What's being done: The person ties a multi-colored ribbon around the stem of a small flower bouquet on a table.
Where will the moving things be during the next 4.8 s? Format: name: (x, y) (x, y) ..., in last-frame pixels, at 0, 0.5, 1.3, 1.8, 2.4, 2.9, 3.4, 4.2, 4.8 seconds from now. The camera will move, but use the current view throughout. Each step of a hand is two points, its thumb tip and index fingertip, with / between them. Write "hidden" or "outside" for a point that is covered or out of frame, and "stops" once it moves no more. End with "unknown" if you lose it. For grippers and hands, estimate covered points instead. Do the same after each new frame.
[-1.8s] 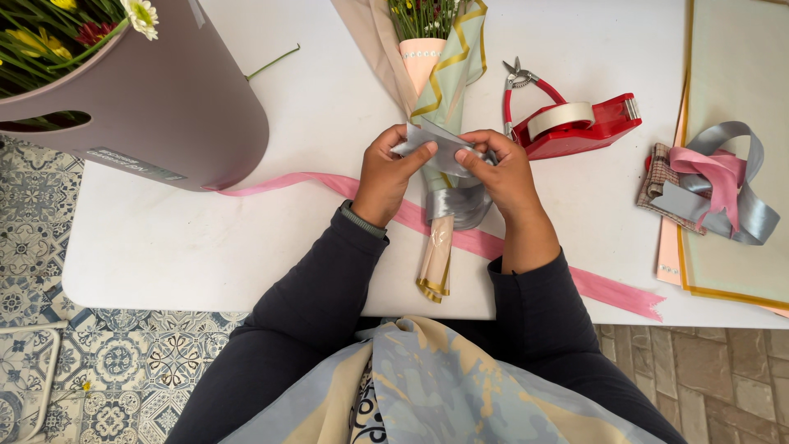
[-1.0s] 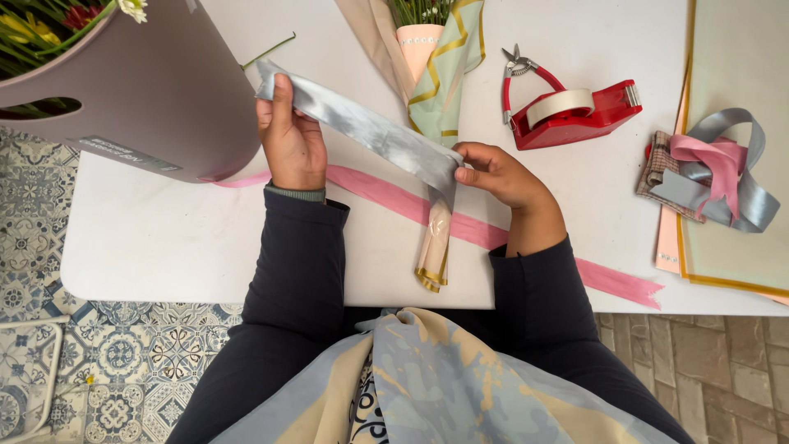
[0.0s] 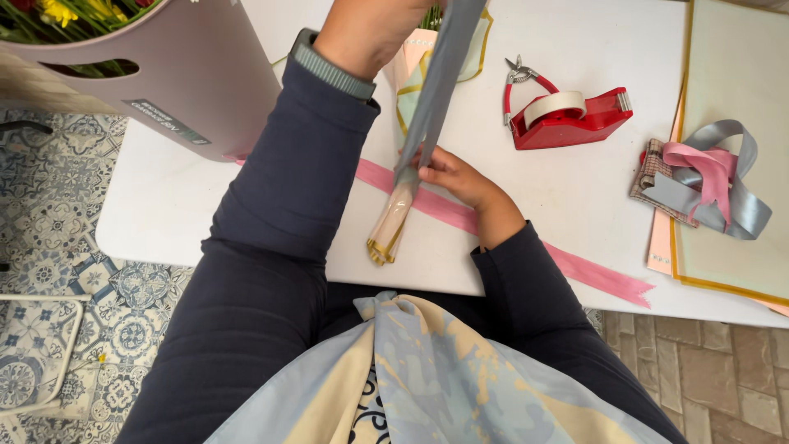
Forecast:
wrapped flower bouquet: (425, 105) (437, 106) (431, 88) (425, 73) stops
silver-grey satin ribbon: (423, 130) (412, 140) (435, 137) (433, 120) (428, 123) (430, 111) (440, 136) (444, 131) (441, 128)
right hand: (418, 172)/(408, 146) (416, 176)/(424, 171) (463, 140)/(465, 139) (463, 137)/(461, 130) (436, 131)/(435, 127) (443, 128)/(454, 105) (466, 161)/(454, 139) (435, 137)/(451, 136) (444, 138)/(463, 138)

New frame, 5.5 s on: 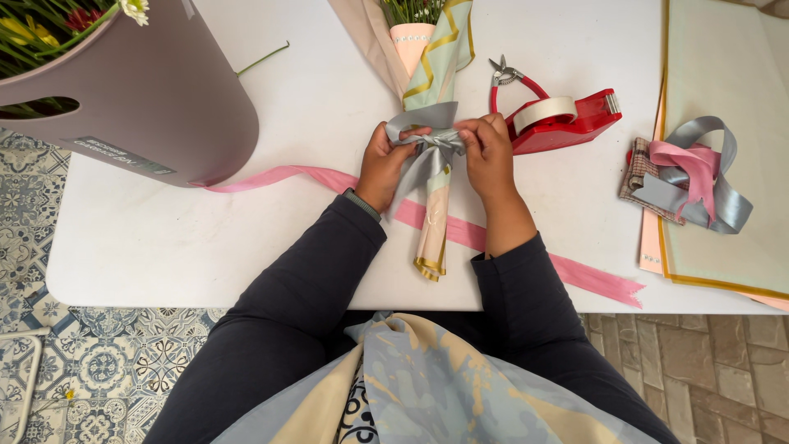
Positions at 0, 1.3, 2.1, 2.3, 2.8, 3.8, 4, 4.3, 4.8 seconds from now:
wrapped flower bouquet: (430, 91) (430, 91) (430, 91) (418, 101) (414, 96) (423, 104) stops
silver-grey satin ribbon: (438, 138) (442, 158) (436, 169) (428, 166) (422, 162) (419, 172) stops
pink satin ribbon: (451, 229) (451, 229) (451, 229) (451, 229) (451, 229) (435, 290) (435, 295) (455, 258) (448, 239)
left hand: (415, 142)/(404, 135) (391, 138)/(383, 119) (431, 173)/(415, 162) (413, 163)/(404, 162) (398, 165)/(390, 165) (393, 219)/(390, 216) (388, 233)/(392, 221) (390, 185)/(393, 167) (376, 159)/(366, 162)
right hand: (458, 129)/(456, 125) (499, 131)/(511, 134) (450, 160)/(453, 161) (450, 150)/(450, 158) (451, 149)/(453, 161) (442, 245)/(440, 234) (441, 268)/(431, 249) (451, 217)/(442, 196) (457, 198)/(457, 183)

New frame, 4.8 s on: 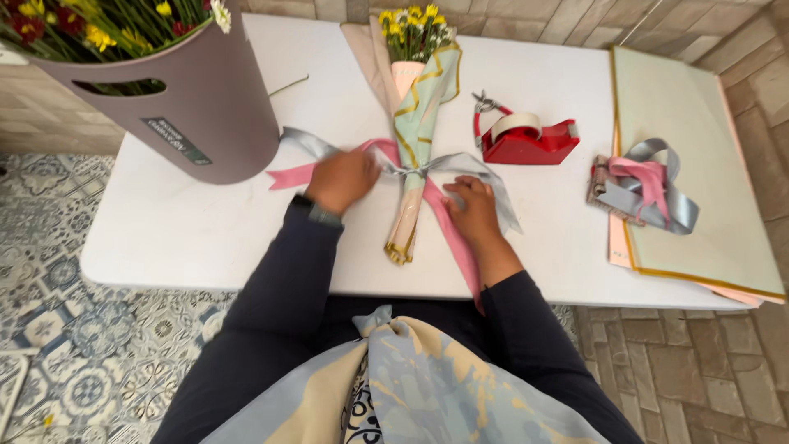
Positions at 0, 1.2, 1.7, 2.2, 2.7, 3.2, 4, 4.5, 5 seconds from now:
pink satin ribbon: (433, 197) (436, 153) (422, 135) (447, 182) (455, 199) (434, 197) (475, 210) (478, 218) (490, 219)
left hand: (375, 168)/(366, 173) (450, 112)/(470, 89) (425, 174)/(422, 131) (420, 187)/(442, 169) (440, 174)/(455, 179) (409, 164)/(413, 174) (413, 189)/(411, 185) (414, 182)/(407, 183) (423, 190)/(417, 190)
right hand: (444, 202)/(444, 189) (437, 138)/(437, 121) (440, 148)/(435, 146) (500, 224)/(495, 221) (570, 224)/(516, 230) (504, 229)/(495, 226) (552, 235)/(552, 234) (554, 246)/(551, 246) (578, 247)/(579, 250)

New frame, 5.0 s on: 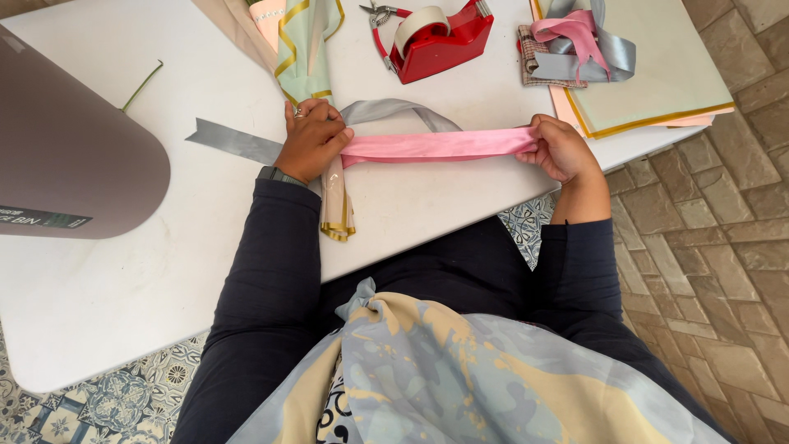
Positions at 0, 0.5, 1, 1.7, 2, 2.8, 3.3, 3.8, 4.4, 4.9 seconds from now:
wrapped flower bouquet: (304, 64) (303, 70) (298, 74) (279, 78) (273, 79) (281, 71) stops
pink satin ribbon: (432, 147) (430, 143) (424, 144) (368, 152) (358, 156) (349, 133) (356, 132) (337, 150) (349, 137) (344, 127)
left hand: (351, 139)/(346, 141) (352, 145)/(345, 142) (344, 140)/(341, 137) (337, 127)/(338, 128) (325, 112)/(332, 111) (332, 116)/(330, 102) (347, 126)/(336, 110) (307, 102)/(327, 105) (332, 108)/(342, 115) (322, 104)/(333, 112)
right hand: (534, 132)/(536, 136) (533, 120)/(536, 129) (517, 134)/(530, 124) (373, 152)/(358, 140) (353, 171)/(338, 142) (331, 128)/(333, 110) (345, 113)/(362, 120) (366, 131)/(347, 136) (353, 128)/(354, 114) (351, 118)/(354, 117)

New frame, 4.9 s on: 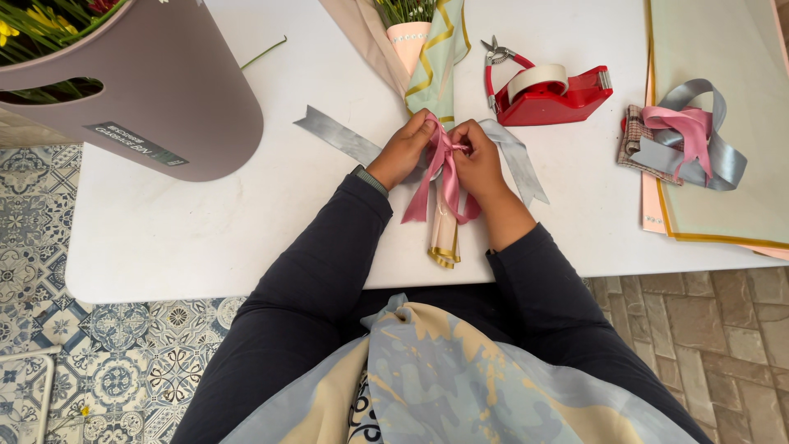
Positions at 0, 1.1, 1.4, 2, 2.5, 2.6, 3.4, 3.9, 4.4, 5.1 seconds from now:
silver-grey satin ribbon: (367, 152) (367, 152) (367, 152) (367, 152) (367, 152) (367, 152) (367, 152) (367, 152) (367, 152) (421, 152)
pink satin ribbon: (443, 148) (445, 140) (443, 138) (440, 147) (437, 148) (438, 149) (427, 150) stops
left hand: (430, 121)/(437, 130) (424, 116)/(431, 126) (408, 109)/(419, 116) (400, 106)/(412, 115) (403, 112)/(407, 117) (403, 113)/(408, 117) (373, 106)/(369, 80) (412, 151)/(404, 149) (409, 146)/(398, 135) (389, 171)/(386, 167)
right hand: (452, 142)/(458, 142) (463, 132)/(468, 127) (479, 138)/(496, 115) (481, 129)/(478, 127) (477, 146)/(485, 125) (470, 143)/(473, 135) (442, 161)/(449, 156) (443, 156)/(451, 163) (463, 145)/(472, 159) (451, 126)/(455, 133)

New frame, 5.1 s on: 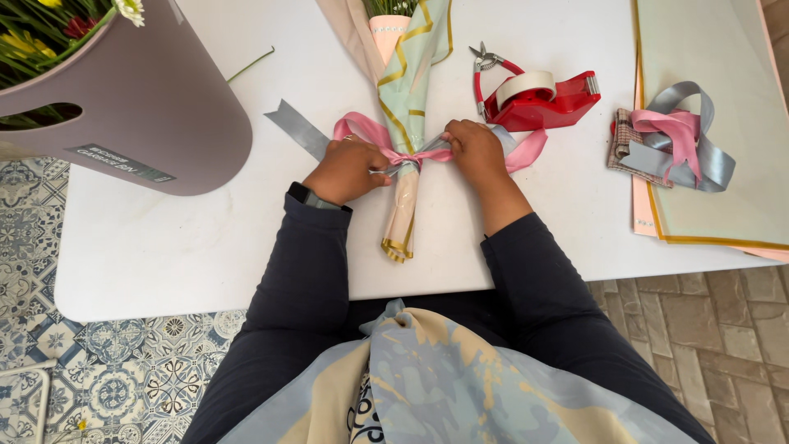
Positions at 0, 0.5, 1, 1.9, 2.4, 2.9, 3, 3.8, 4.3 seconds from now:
silver-grey satin ribbon: (413, 159) (413, 169) (424, 138) (423, 143) (411, 146) (415, 155) (418, 150) (415, 162) (435, 158)
left hand: (382, 178)/(379, 174) (422, 179)/(392, 192) (405, 156)/(394, 154) (420, 135)/(408, 140) (413, 126)/(388, 116) (437, 163)/(426, 120) (440, 169)/(416, 118) (413, 129)/(410, 138) (437, 177)/(430, 171)
right hand: (442, 132)/(447, 140) (433, 139)/(444, 151) (437, 134)/(444, 137) (424, 144)/(446, 152) (430, 145)/(435, 132) (419, 156)/(425, 147) (421, 151)/(432, 145) (416, 164)/(420, 162) (427, 159)/(451, 154)

